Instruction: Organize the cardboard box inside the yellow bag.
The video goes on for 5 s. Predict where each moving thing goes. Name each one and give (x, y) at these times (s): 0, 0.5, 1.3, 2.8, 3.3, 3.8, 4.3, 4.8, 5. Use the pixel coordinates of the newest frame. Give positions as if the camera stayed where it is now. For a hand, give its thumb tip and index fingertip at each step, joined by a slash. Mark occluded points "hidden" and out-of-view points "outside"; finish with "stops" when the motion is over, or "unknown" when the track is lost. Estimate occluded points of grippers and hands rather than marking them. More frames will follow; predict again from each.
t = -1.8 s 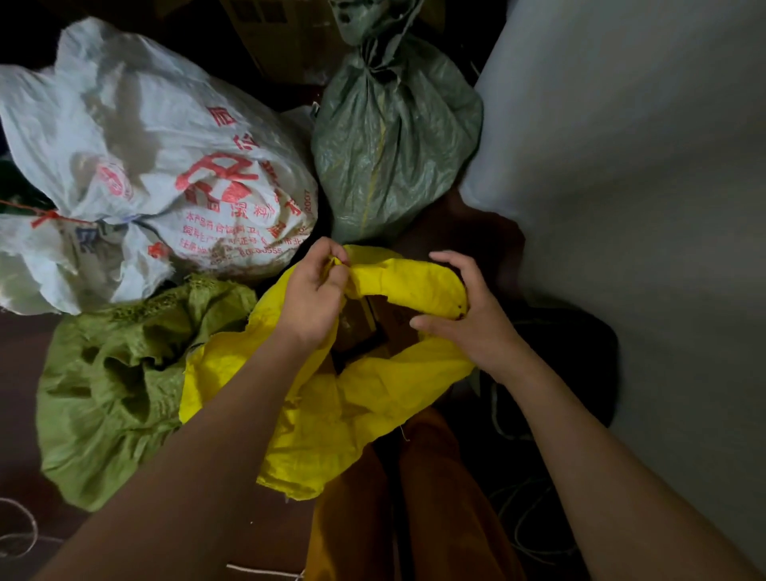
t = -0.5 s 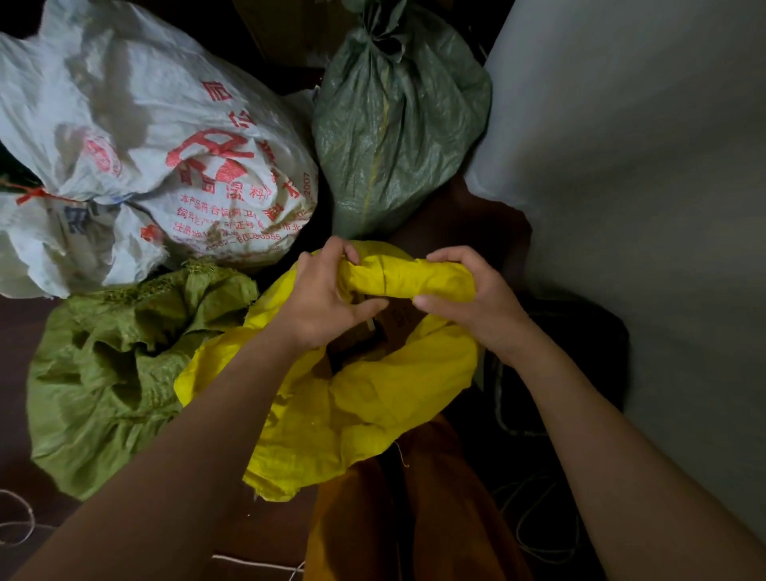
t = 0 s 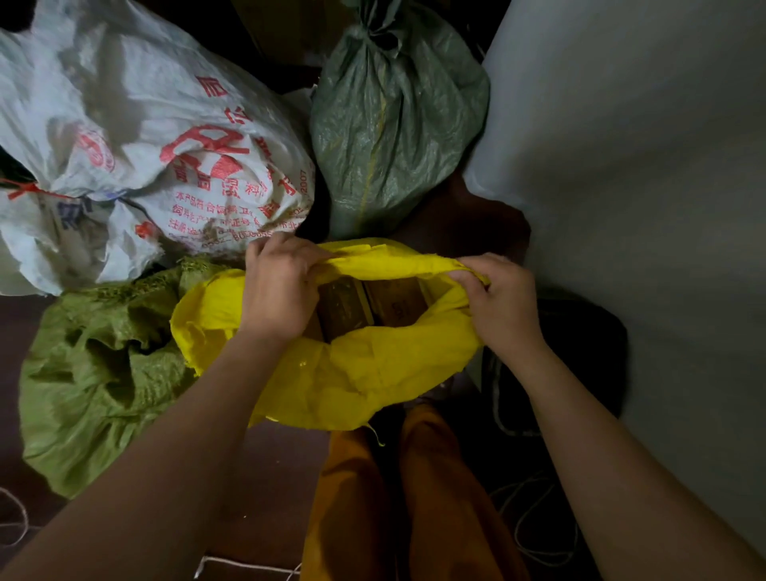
yellow woven bag: (353, 341) (353, 362) (354, 351) (365, 358) (343, 378) (340, 384) (361, 370) (359, 393) (358, 378)
left hand: (310, 271)/(327, 254) (316, 285)/(339, 270) (349, 270)/(343, 263) (329, 293)/(309, 251) (315, 363)/(244, 360) (312, 384)/(270, 368) (279, 363)/(285, 326) (285, 306)/(310, 262) (315, 306)/(340, 265)
right hand: (454, 266)/(449, 263) (453, 285)/(429, 286) (397, 320)/(432, 277) (439, 289)/(441, 292) (361, 312)/(340, 260) (343, 323)/(321, 307) (390, 302)/(371, 286) (428, 335)/(418, 310) (442, 345)/(438, 322)

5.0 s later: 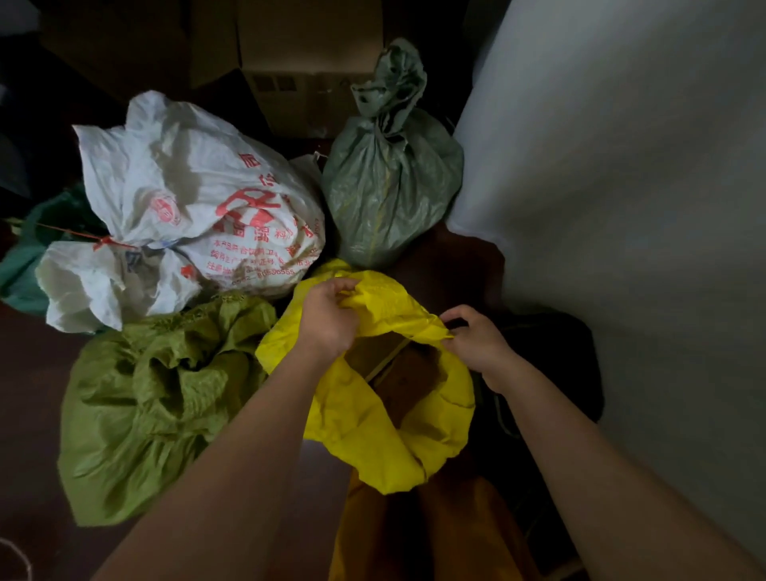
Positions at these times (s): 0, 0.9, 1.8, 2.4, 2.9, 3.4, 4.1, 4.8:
yellow woven bag: (377, 371) (366, 367) (392, 361) (402, 392) (400, 368) (396, 364) (402, 370) (398, 372)
left hand: (343, 315)/(359, 284) (351, 377)/(298, 336) (336, 317)/(353, 268) (365, 331)/(381, 292) (365, 336)/(376, 298) (363, 311)/(368, 320) (387, 327)/(388, 312) (376, 309)/(371, 302)
right hand: (440, 342)/(435, 325) (381, 328)/(366, 297) (411, 344)/(409, 310) (438, 368)/(421, 356) (439, 319)/(436, 305) (430, 284)/(420, 288) (426, 292)/(429, 284) (418, 310)/(418, 302)

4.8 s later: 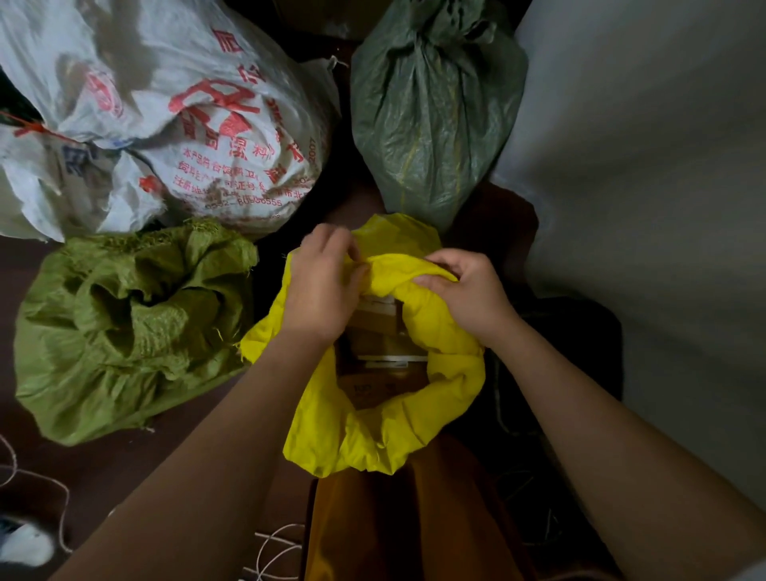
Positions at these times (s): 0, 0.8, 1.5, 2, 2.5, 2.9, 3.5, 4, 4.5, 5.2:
yellow woven bag: (377, 347) (368, 341) (370, 337) (377, 342) (415, 314) (416, 315) (429, 323) (428, 321) (412, 333) (374, 298)
left hand: (362, 267)/(356, 257) (359, 249)/(358, 244) (344, 301)/(341, 259) (347, 259)/(371, 240) (394, 277)/(386, 230) (379, 269)/(377, 277) (387, 283)/(367, 272) (362, 283)/(359, 280) (347, 265)/(350, 271) (345, 270)/(344, 221)
right hand: (415, 275)/(417, 264) (378, 281)/(395, 240) (418, 265)/(408, 250) (445, 297)/(433, 294) (508, 294)/(496, 291) (437, 273)/(444, 228) (451, 242)/(454, 236) (427, 265)/(423, 252) (413, 268)/(411, 267) (434, 255)/(425, 259)

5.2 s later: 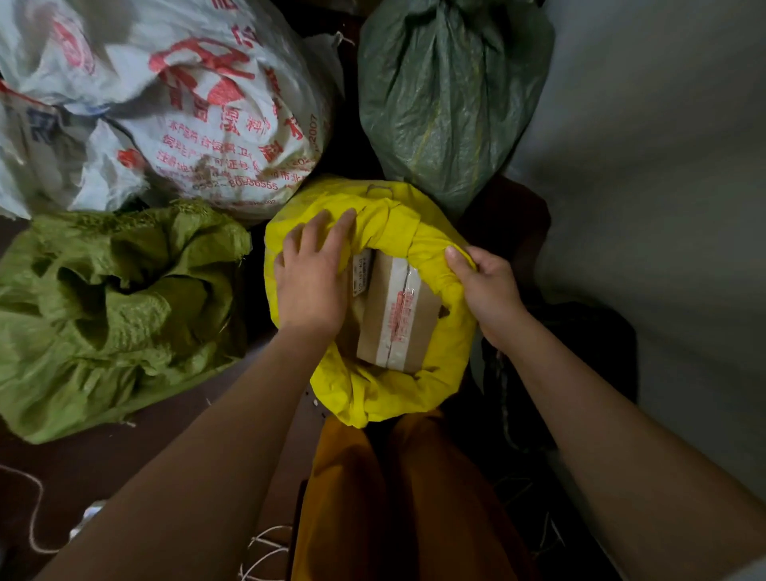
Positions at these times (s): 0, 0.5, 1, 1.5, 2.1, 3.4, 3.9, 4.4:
yellow woven bag: (377, 294) (380, 307) (369, 310) (369, 297) (399, 301) (379, 300) (368, 317) (383, 304)
left hand: (346, 262)/(347, 207) (327, 252)/(338, 237) (320, 251)/(324, 222) (316, 270)/(310, 221) (316, 223)/(327, 226) (342, 285)/(329, 240) (303, 254)/(315, 240) (358, 269)/(350, 249)
right hand: (446, 249)/(435, 253) (401, 263)/(394, 194) (378, 258)/(371, 239) (404, 235)/(399, 222) (425, 251)/(420, 250) (410, 238)/(399, 233) (437, 257)/(430, 252) (392, 240)/(390, 202)

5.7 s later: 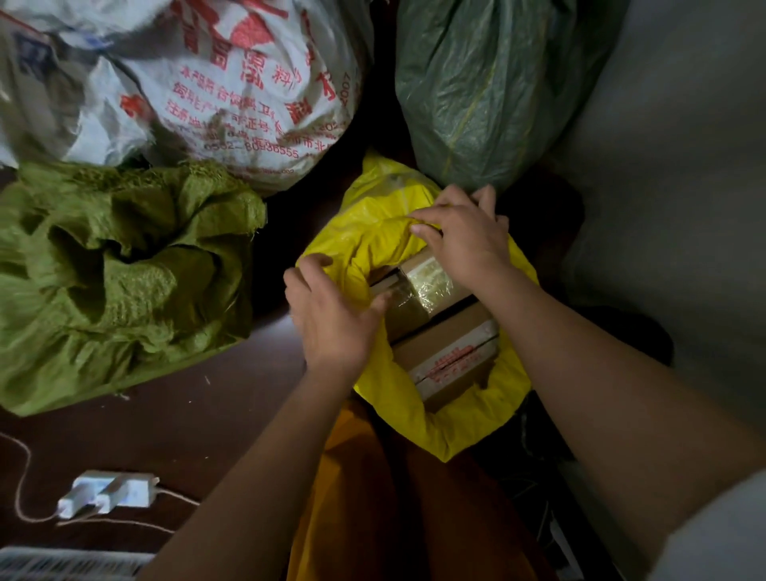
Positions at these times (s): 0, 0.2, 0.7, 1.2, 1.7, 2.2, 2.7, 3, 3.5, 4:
yellow woven bag: (413, 305) (414, 306) (415, 320) (422, 321) (427, 324) (391, 314) (387, 309) (386, 314) (384, 316) (374, 318)
left hand: (386, 293)/(330, 263) (364, 305)/(347, 288) (337, 237)/(345, 252) (365, 245)/(367, 267) (372, 330)/(346, 310) (322, 235)/(319, 270) (332, 218)/(325, 251) (337, 237)/(327, 238) (314, 302)/(316, 278) (323, 243)/(332, 244)
right hand: (409, 226)/(406, 217) (420, 223)/(423, 222) (448, 241)/(445, 266) (395, 271)/(384, 235) (402, 241)/(400, 233) (436, 242)/(432, 237) (388, 275)/(380, 209) (392, 243)/(381, 236) (391, 234)/(389, 238) (426, 245)/(431, 233)

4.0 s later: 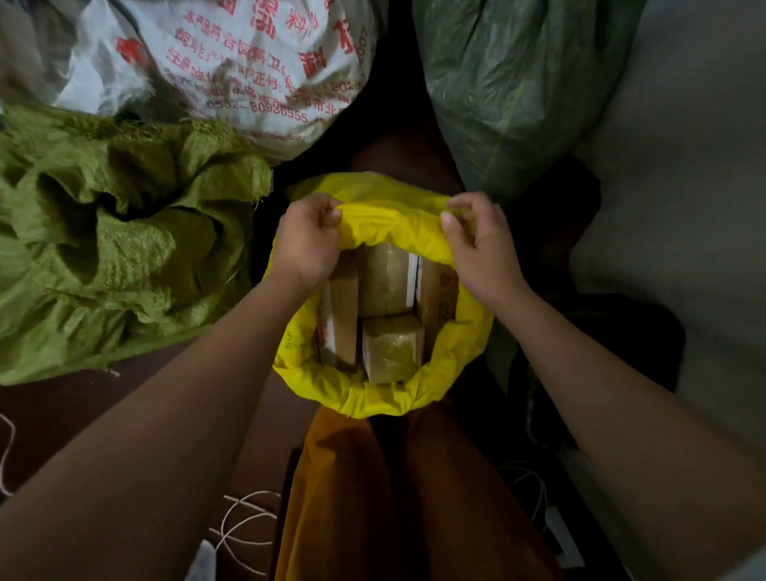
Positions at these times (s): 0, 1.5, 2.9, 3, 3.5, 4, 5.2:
yellow woven bag: (383, 294) (405, 262) (405, 263) (406, 262) (407, 260) (418, 255) (445, 214)
left hand: (332, 212)/(342, 213) (314, 209)/(313, 203) (296, 231)/(308, 243) (295, 227)/(308, 248) (338, 250)/(305, 233) (307, 250)/(318, 219) (341, 273)/(316, 228)
right hand: (443, 216)/(447, 205) (480, 189)/(471, 187) (372, 177)/(373, 175) (382, 167)/(383, 169) (389, 163)/(395, 163) (409, 156)/(411, 157) (547, 275)/(573, 228)

